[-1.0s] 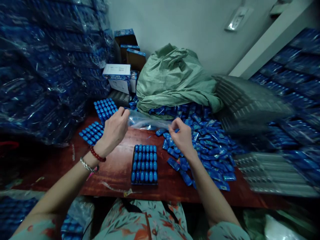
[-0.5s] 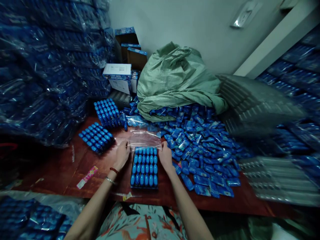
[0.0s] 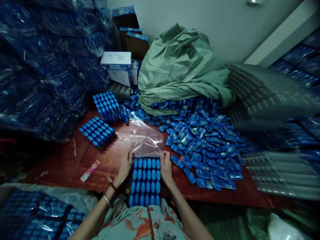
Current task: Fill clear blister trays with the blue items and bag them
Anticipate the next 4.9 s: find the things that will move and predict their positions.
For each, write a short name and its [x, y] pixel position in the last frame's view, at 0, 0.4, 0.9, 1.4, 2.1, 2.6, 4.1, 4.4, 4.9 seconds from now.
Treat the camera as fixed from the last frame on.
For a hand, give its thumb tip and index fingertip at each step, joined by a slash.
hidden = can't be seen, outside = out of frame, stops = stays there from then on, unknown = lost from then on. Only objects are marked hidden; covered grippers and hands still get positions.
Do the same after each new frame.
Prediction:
boxed tray of blue items: [146, 181] [146, 181] [146, 181] [146, 181] [146, 181] [144, 180] [133, 140] stops
clear plastic bag: [146, 140] [147, 143] [148, 140] [145, 144] [145, 169] [144, 172] [139, 128] [137, 134] [132, 130]
left hand: [133, 152]/[134, 155] [135, 156]/[133, 159] [135, 151]/[133, 149] [127, 164]/[127, 167] [123, 205]/[126, 206] [135, 204]/[132, 180] [128, 106]/[134, 106] [128, 109]/[134, 110] [113, 106]/[120, 106]
right hand: [162, 155]/[161, 155] [162, 158]/[164, 158] [160, 154]/[158, 156] [162, 171]/[155, 168] [169, 207]/[160, 206] [162, 203]/[161, 182] [152, 109]/[147, 103] [129, 113]/[127, 110] [258, 79]/[247, 71]

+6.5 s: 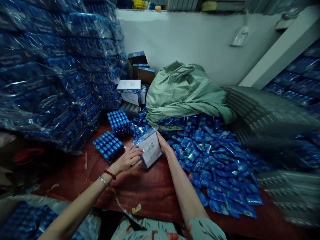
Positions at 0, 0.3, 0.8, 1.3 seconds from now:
boxed tray of blue items: [149, 147] [145, 154] [140, 151] [131, 193]
clear plastic bag: [148, 146] [145, 154] [141, 151] [132, 193]
left hand: [139, 161]/[143, 160] [130, 143]/[121, 135] [127, 136]/[133, 138] [112, 171]/[113, 172]
right hand: [155, 133]/[153, 133] [154, 140]/[151, 139] [152, 145]/[147, 138] [170, 167]/[167, 162]

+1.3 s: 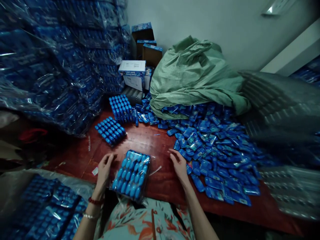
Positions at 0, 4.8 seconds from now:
left hand: [113, 155]/[115, 156] [95, 122]/[94, 122]
right hand: [171, 154]/[168, 149] [132, 133]/[131, 129]

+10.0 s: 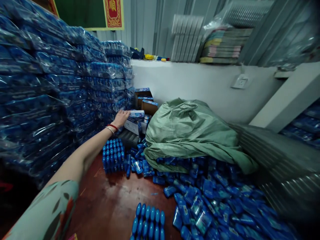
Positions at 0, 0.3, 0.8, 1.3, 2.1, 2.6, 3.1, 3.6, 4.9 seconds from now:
stacked blister trays of blue items: [149, 224] [149, 224] outside outside outside outside outside stops
shallow blue and white cardboard box: [134, 114] [118, 153] outside outside outside outside outside stops
clear plastic bag: hidden outside outside outside outside outside outside [173, 190] [145, 168]
left hand: [127, 115]/[131, 113] [99, 159]/[101, 144] [121, 238]/[125, 218] outside/[130, 214] [97, 230]/[101, 216] [118, 236]/[113, 215] outside [170, 189]/[167, 185] [117, 181]/[120, 177]

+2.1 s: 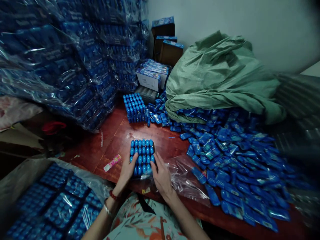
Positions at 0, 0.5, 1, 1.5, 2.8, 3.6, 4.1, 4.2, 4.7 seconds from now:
stacked blister trays of blue items: [142, 157] [158, 163] [164, 189] stops
shallow blue and white cardboard box: [142, 162] [159, 168] [177, 185] stops
clear plastic bag: [185, 179] [185, 179] [208, 170] [213, 130] [171, 116] [164, 147] [165, 151] [165, 150] [167, 166]
left hand: [136, 153]/[135, 147] [151, 156]/[143, 147] [204, 165]/[200, 160] [221, 115]/[213, 115] [149, 122]/[151, 120] [152, 152]/[152, 154] [154, 164]/[153, 168] [155, 160]/[153, 164] [146, 176]/[151, 179]
right hand: [152, 163]/[154, 153] [175, 176]/[171, 171] [218, 145]/[218, 146] [236, 130]/[238, 108] [195, 131]/[195, 133] [181, 161]/[183, 160] [184, 177]/[182, 173] [185, 175]/[184, 170] [191, 191]/[184, 187]

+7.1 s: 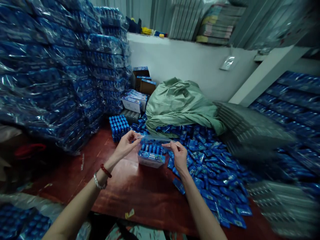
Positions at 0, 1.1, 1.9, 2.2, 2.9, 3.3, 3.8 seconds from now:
stacked blister trays of blue items: [151, 153] [149, 146] [149, 146] [149, 146] [152, 149] [150, 152] [149, 150]
left hand: [142, 139]/[138, 139] [144, 132]/[146, 139] [140, 133]/[143, 134] [137, 129]/[141, 131] [145, 162]/[152, 163] [136, 166]/[144, 167] [134, 149]/[131, 145]
right hand: [171, 142]/[168, 147] [145, 132]/[145, 134] [210, 101]/[197, 104] [194, 140]/[190, 132] [169, 145]/[165, 143] [168, 149]/[166, 157] [163, 148]/[161, 152]

